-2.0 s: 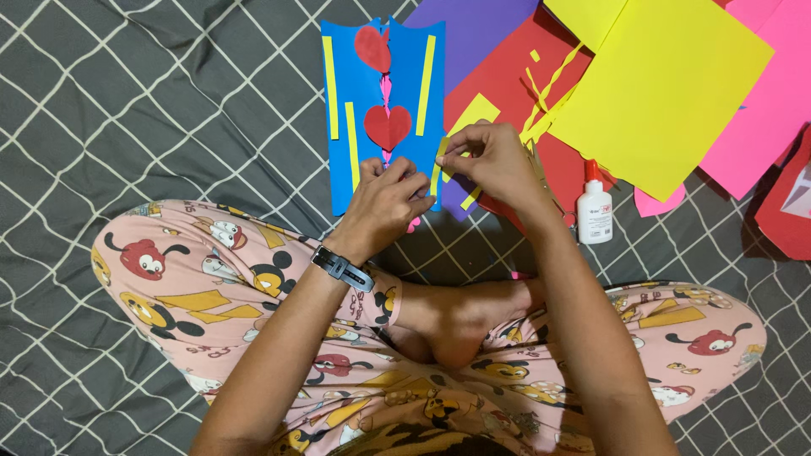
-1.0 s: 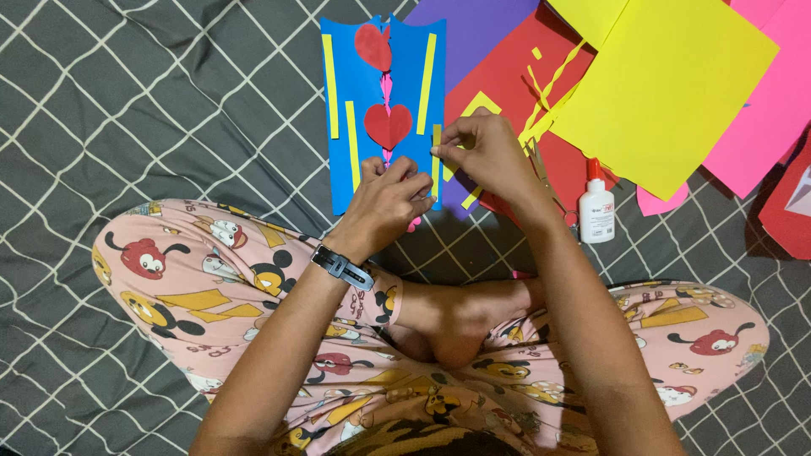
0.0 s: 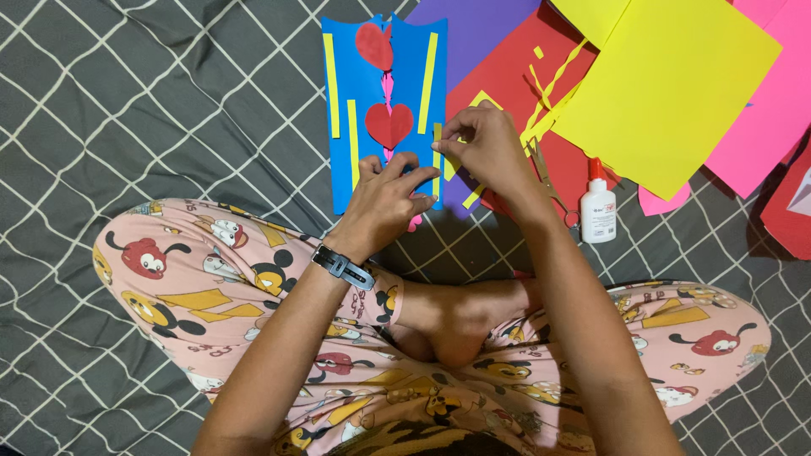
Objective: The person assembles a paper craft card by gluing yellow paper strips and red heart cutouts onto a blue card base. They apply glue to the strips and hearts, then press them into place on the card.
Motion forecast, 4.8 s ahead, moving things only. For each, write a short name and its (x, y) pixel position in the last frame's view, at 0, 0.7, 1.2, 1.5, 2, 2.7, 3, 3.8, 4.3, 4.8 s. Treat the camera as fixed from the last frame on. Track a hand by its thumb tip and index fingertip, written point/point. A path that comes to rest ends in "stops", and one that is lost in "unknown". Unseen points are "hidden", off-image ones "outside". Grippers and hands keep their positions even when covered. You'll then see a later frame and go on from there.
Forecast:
left hand: (423, 208)/(429, 206) (422, 207)/(431, 207) (420, 209)/(430, 209) (420, 208)/(430, 208) (421, 208)/(431, 208) (421, 211)/(428, 206) (421, 210)/(428, 204) (418, 227)/(438, 204) (420, 233)/(440, 209) (385, 176)/(385, 158)
right hand: (438, 148)/(446, 138) (436, 145)/(449, 129) (436, 132)/(449, 125) (435, 132)/(446, 125) (436, 130)/(452, 122) (436, 120)/(453, 118) (436, 121)/(453, 119) (437, 121)/(453, 119) (439, 121)/(455, 120) (485, 117)/(484, 109)

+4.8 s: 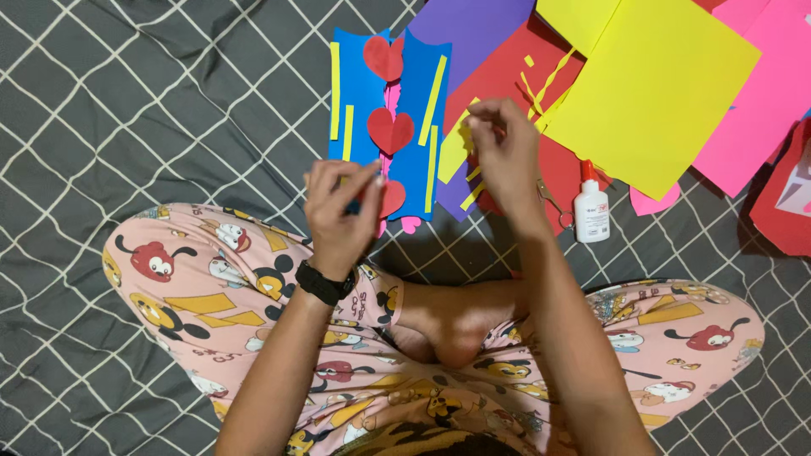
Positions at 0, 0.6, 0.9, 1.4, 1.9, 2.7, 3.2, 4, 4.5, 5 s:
left hand: (381, 179)/(380, 162) (397, 201)/(404, 153) (393, 204)/(430, 137) (397, 203)/(425, 127) (400, 205)/(428, 126) (408, 202)/(433, 110) (401, 201)/(433, 112) (400, 197)/(437, 108) (353, 157)/(352, 143) (391, 156)/(386, 133)
right hand: (475, 122)/(474, 114) (427, 216)/(439, 185) (432, 233)/(425, 220) (436, 237)/(428, 215) (434, 236)/(426, 222) (433, 234)/(428, 227) (452, 209)/(442, 189) (461, 212)/(436, 194) (477, 185)/(469, 188) (423, 117)/(431, 83)

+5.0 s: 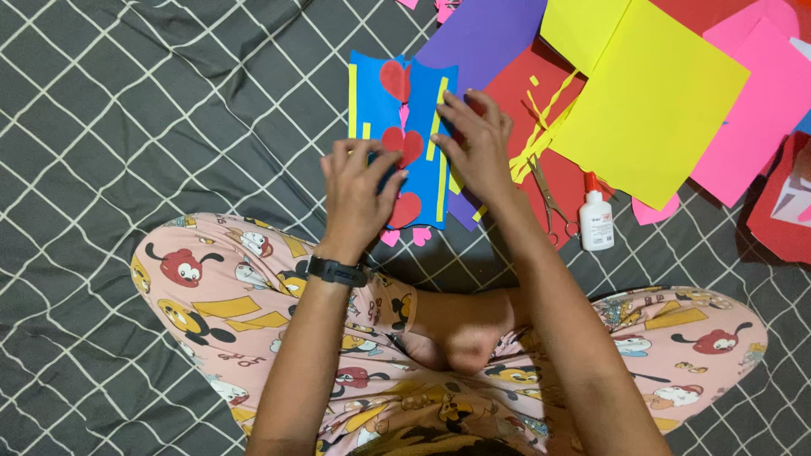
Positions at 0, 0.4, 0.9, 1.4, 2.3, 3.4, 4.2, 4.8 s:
yellow paper strip: (437, 119) (432, 121) (429, 123) (421, 118) (486, 203) (506, 220) (482, 200) (475, 197)
white glue bottle with red cap: (596, 218) (596, 218) (596, 218) (590, 218) (619, 250) (597, 281) (543, 300) (549, 304)
left hand: (405, 176)/(400, 154) (415, 172)/(414, 150) (419, 152)/(418, 137) (432, 117)/(407, 102) (484, 181)/(487, 147) (497, 208)/(515, 165) (476, 190)/(475, 160) (470, 183)/(471, 155)
right hand: (433, 140)/(441, 108) (431, 144)/(429, 110) (473, 145)/(474, 125) (567, 224)/(601, 209) (577, 240)/(637, 220) (565, 271)/(621, 247) (518, 288)/(540, 277) (520, 296)/(554, 280)

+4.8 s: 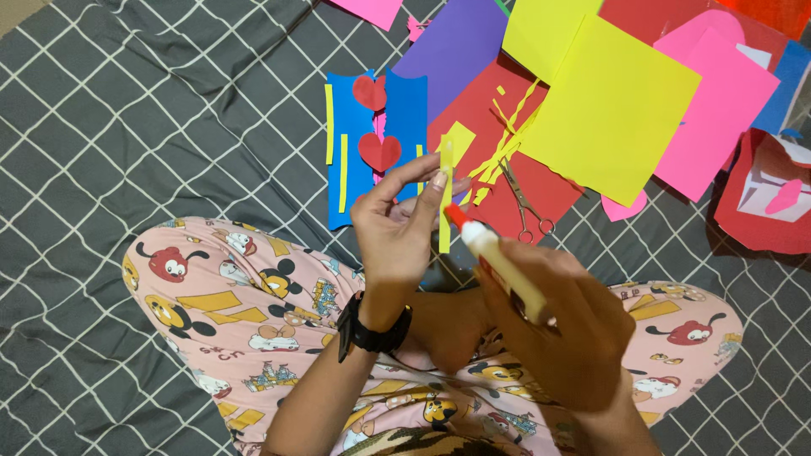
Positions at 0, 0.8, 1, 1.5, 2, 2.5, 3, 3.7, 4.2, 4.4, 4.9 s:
blue card with red hearts: (378, 152) (378, 152) (378, 152) (378, 152) (378, 152) (377, 166) (377, 169) (383, 175) stops
yellow paper strip: (446, 194) (436, 179) (455, 195) (453, 220) (438, 175) (420, 151) (436, 157) (425, 159) stops
white glue bottle with red cap: (504, 266) (579, 212) (558, 217) (542, 234) stops
left hand: (440, 180)/(440, 158) (427, 170)/(428, 151) (439, 186)/(444, 164) (444, 214)/(466, 199) (460, 236)/(456, 225) (406, 251)/(412, 225) (357, 283)/(405, 252) (392, 253)/(407, 220) (383, 233)/(404, 190) stops
right hand: (483, 268)/(507, 245) (570, 212)/(599, 204) (563, 201)/(581, 193) (477, 183)/(471, 161) (476, 133)/(478, 134) (442, 115)/(443, 121) (455, 119)/(449, 126) (435, 117)/(430, 128) (435, 121)/(435, 126) stops

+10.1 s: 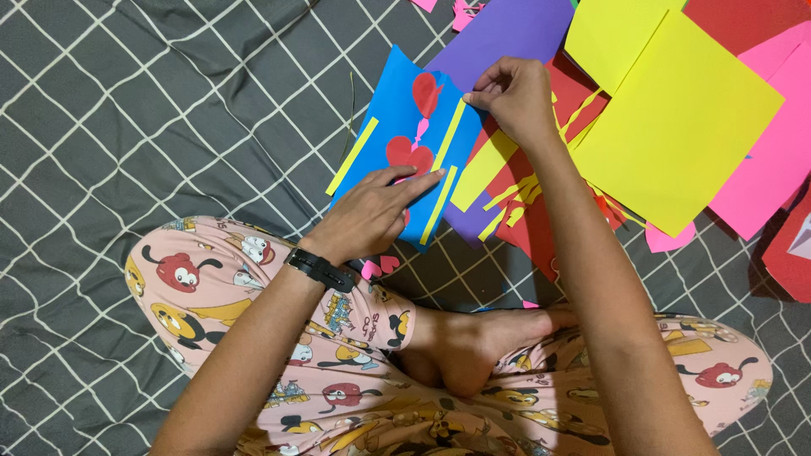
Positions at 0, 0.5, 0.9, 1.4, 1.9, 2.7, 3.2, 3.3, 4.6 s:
blue card with red hearts: (405, 148) (405, 148) (405, 148) (405, 148) (405, 148) (418, 155) (425, 169) (427, 159) (427, 159)
yellow paper strip: (352, 156) (352, 156) (352, 156) (352, 156) (352, 156) (362, 179) (345, 149) (371, 155) (460, 219)
left hand: (399, 215)/(437, 173) (394, 213)/(440, 169) (393, 212)/(442, 170) (384, 188)/(392, 121) (324, 137)/(308, 99) (357, 195)/(352, 165) (337, 154)/(344, 146) (358, 175)/(365, 159) (397, 54)/(400, 29)
right hand: (468, 96)/(478, 89) (463, 105)/(478, 93) (461, 111)/(479, 96) (460, 142)/(454, 133) (455, 217)/(461, 215) (456, 230)/(472, 210) (473, 221)/(478, 211) (450, 211)/(452, 201) (464, 227)/(474, 214)

